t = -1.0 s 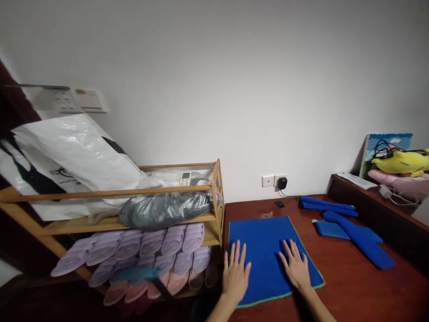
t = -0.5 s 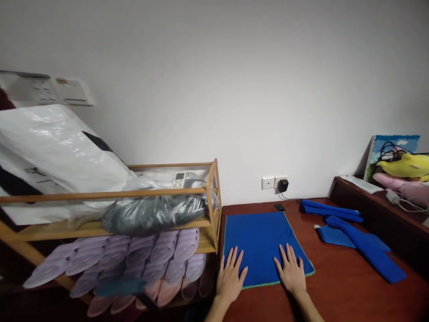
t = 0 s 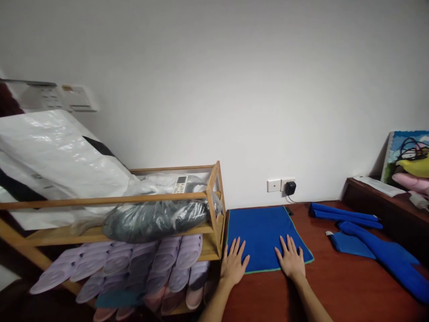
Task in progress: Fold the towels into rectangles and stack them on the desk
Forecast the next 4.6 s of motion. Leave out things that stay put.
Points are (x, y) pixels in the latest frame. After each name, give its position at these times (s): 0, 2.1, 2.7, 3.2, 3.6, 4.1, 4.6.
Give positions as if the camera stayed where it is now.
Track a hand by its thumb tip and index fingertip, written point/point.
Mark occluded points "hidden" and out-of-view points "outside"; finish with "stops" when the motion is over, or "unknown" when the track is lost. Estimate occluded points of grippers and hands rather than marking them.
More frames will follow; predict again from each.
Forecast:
light blue towel: (355, 246) hidden outside outside outside outside outside
left hand: (248, 257)/(245, 241) (253, 270)/(249, 253) outside outside unknown

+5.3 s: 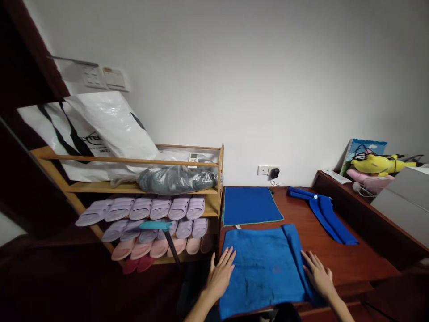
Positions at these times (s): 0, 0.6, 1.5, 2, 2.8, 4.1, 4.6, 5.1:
light blue towel: (266, 268) (265, 263) (272, 263) (278, 264) (272, 261) (285, 243) (275, 236) (280, 249)
left hand: (230, 266)/(237, 252) (248, 263)/(248, 246) (235, 267)/(236, 250) (234, 268)/(235, 251) (216, 251)/(213, 242) (219, 228)/(216, 233) (232, 226)/(232, 217) (241, 267)/(244, 249)
right hand: (304, 265)/(302, 252) (269, 263)/(272, 248) (267, 266)/(267, 250) (337, 269)/(333, 259) (323, 258)/(321, 256) unknown

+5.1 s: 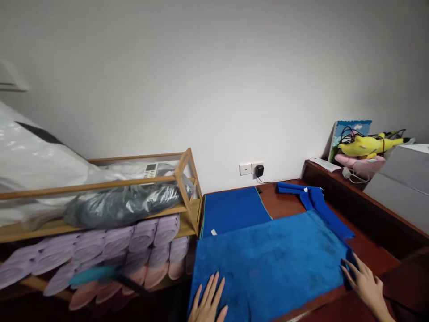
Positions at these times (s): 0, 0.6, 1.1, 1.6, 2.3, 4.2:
light blue towel: (271, 266) (254, 278) (250, 275) (241, 275) (248, 262) (270, 293)
left hand: (222, 306)/(225, 280) (213, 288)/(220, 278) (218, 241)/(220, 240) unknown
right hand: (345, 269)/(342, 260) (288, 253)/(284, 242) unknown

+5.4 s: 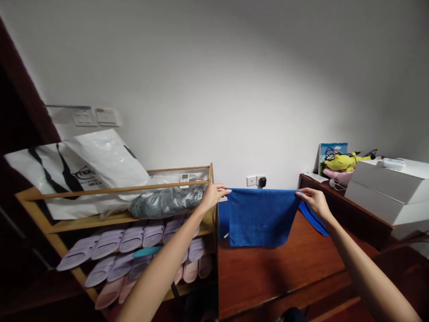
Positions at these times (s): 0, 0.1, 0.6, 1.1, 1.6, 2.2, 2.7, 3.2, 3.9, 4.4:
blue towel with green trim: (224, 219) (224, 219) (224, 219) (224, 219) (242, 203) (246, 229) (245, 223) stops
light blue towel: (260, 217) (261, 218) (261, 246) (253, 246) (250, 245) (257, 270) (260, 268) (253, 258) (251, 242) (246, 240)
left hand: (233, 190)/(230, 191) (232, 191)/(228, 195) (219, 212)/(215, 219) (227, 223)/(228, 227) (227, 231)/(227, 225) (226, 265)/(231, 259) (221, 248)/(217, 253) (211, 237)/(209, 242) (227, 208)/(227, 211) (232, 222)/(230, 216)
right hand: (296, 191)/(296, 192) (297, 193)/(299, 195) (302, 207)/(305, 211) (268, 214)/(270, 219) (265, 226)/(266, 221) (280, 254)/(276, 249) (301, 238)/(301, 239) (302, 226)/(301, 225) (268, 203)/(269, 207) (252, 221)/(254, 213)

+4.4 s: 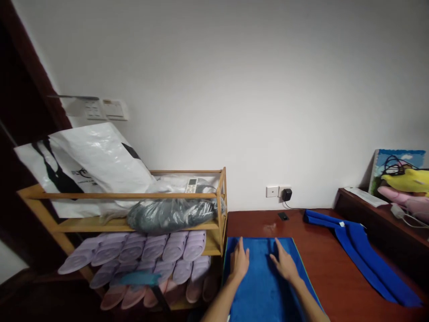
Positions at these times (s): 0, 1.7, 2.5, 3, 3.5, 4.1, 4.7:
blue towel with green trim: (295, 261) (263, 279) (258, 239) stops
light blue towel: (263, 279) (264, 281) (261, 243) stops
royal blue towel: (372, 265) (372, 265) (372, 265) (374, 263) (355, 293) outside outside
right hand: (272, 254)/(275, 240) (280, 318)/(285, 294) (313, 260)/(312, 251) (372, 295)/(367, 286) unknown

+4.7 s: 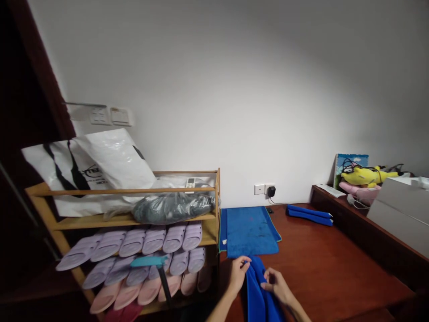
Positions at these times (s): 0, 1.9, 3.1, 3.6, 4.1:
royal blue towel: (259, 293) (283, 291) hidden (283, 274) (282, 268)
left hand: (251, 263)/(252, 263) (245, 306)/(248, 285) unknown
right hand: (261, 285)/(266, 282) (305, 286)/(303, 270) unknown

